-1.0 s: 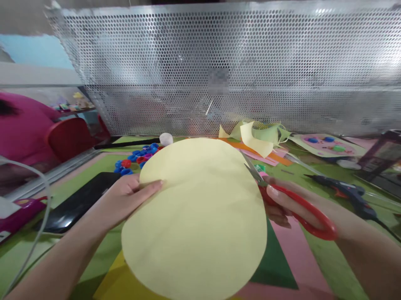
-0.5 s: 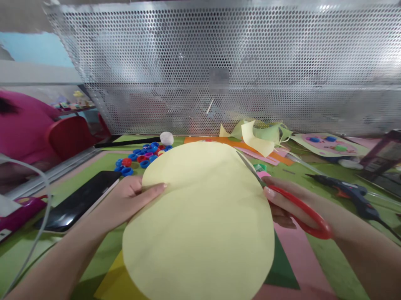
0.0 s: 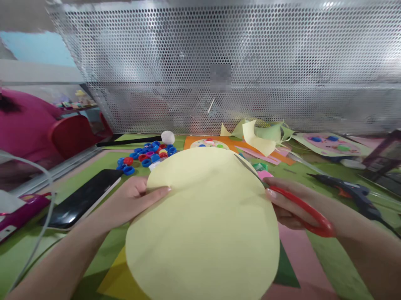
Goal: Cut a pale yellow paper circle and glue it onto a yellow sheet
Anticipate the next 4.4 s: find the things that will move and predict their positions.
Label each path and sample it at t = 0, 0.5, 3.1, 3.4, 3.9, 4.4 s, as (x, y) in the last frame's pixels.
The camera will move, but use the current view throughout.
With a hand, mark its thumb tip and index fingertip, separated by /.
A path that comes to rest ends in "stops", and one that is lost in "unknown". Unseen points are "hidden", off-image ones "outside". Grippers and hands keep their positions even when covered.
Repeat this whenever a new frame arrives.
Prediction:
pale yellow paper circle: (204, 223) (206, 230) (205, 228) (206, 234) (207, 242) (208, 248)
red-handled scissors: (276, 192) (277, 196) (275, 199) (275, 200) (275, 205) (275, 210)
left hand: (173, 191)/(167, 205) (172, 197)/(168, 208) (176, 190)/(171, 200) (178, 194)/(168, 205) (180, 199)/(172, 211) (181, 204)/(174, 211)
right hand: (263, 187)/(271, 200) (264, 195)/(270, 208) (257, 193)/(271, 206) (257, 198)/(264, 209) (259, 207)/(268, 215) (255, 214)/(270, 218)

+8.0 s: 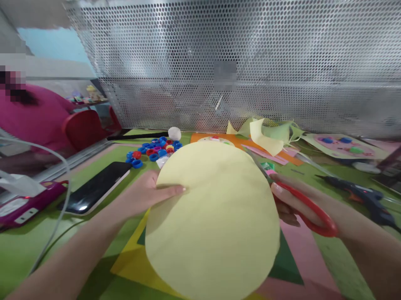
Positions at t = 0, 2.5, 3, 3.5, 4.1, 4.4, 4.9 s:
pale yellow paper circle: (213, 217) (184, 159) (178, 150) (189, 159) (201, 173) (200, 171) (209, 177)
red-handled scissors: (282, 188) (270, 211) (265, 222) (305, 124) (265, 129) (273, 162) (289, 185)
thin pale yellow paper trimming: hidden (261, 230) (237, 215) (299, 101) hidden hidden hidden
left hand: (189, 187)/(184, 186) (169, 159)/(171, 160) (161, 154)/(164, 152) (168, 158)/(174, 157) (176, 167)/(181, 166) (171, 164)/(179, 159) (173, 170)/(177, 165)
right hand: (271, 183)/(279, 199) (262, 216)/(267, 205) (273, 230)/(273, 225) (297, 121)/(299, 120) (245, 132)/(255, 133) (264, 160)/(265, 168) (282, 187)/(277, 187)

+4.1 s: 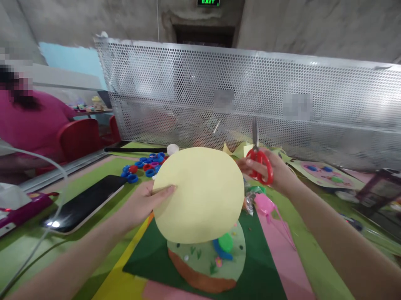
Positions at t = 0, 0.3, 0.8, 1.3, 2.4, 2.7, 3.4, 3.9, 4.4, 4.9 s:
pale yellow paper circle: (199, 194) (199, 193) (207, 199) (209, 198) (207, 198) (212, 200) stops
red-handled scissors: (258, 158) (265, 190) (278, 213) (275, 214) (276, 215) (279, 219) (274, 216) (276, 214) stops
right hand: (241, 160)/(249, 160) (257, 188)/(258, 195) (272, 214)/(269, 214) (272, 218)/(269, 219) (275, 218)/(260, 209) (268, 216)/(268, 220) (274, 221)/(260, 204) (274, 219)/(263, 215) (275, 219)/(267, 215) (272, 216)/(267, 217)

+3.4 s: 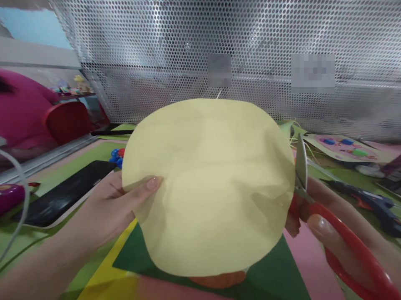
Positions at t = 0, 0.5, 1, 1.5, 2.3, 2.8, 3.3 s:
pale yellow paper circle: (209, 185) (210, 184) (210, 187) (211, 185) (208, 189) (199, 189) (197, 189)
red-handled scissors: (309, 208) (311, 206) (312, 207) (314, 206) (314, 205) (314, 197) (308, 169)
left hand: (160, 180)/(165, 162) (160, 178)/(165, 161) (160, 180)/(165, 163) (159, 180)/(163, 164) (158, 176)/(162, 162) (155, 175)/(160, 167) (163, 177)/(169, 175)
right hand: (309, 215)/(283, 191) (309, 213)/(287, 205) (310, 213)/(292, 204) (305, 208)/(293, 207) (290, 208)/(289, 209) (289, 195)/(301, 205) (288, 165)/(301, 172)

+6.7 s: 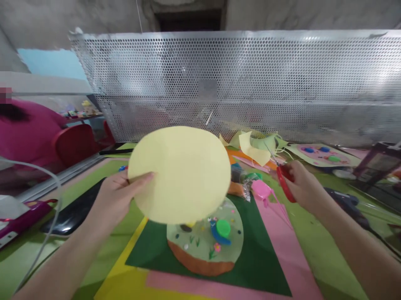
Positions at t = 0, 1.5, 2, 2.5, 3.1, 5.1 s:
pale yellow paper circle: (180, 173) hidden (190, 210) (191, 207) (205, 183) (201, 178)
red-handled scissors: hidden hidden hidden (245, 182) (268, 186) hidden

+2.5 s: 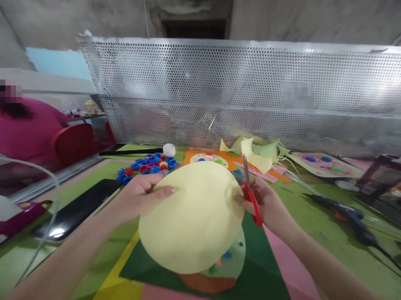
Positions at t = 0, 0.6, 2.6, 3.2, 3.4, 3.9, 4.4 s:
pale yellow paper circle: (192, 216) (208, 190) (204, 185) (210, 218) (206, 221) (205, 214) (204, 215)
red-handled scissors: (249, 192) (274, 197) hidden (285, 209) (284, 211) (273, 214) (273, 213)
left hand: (176, 188)/(176, 190) (175, 186)/(179, 185) (163, 191)/(161, 179) (171, 206)/(174, 194) (172, 201)/(175, 196) (165, 196)/(168, 188) (164, 197)/(167, 188)
right hand: (234, 197)/(248, 191) (265, 191)/(266, 202) unknown

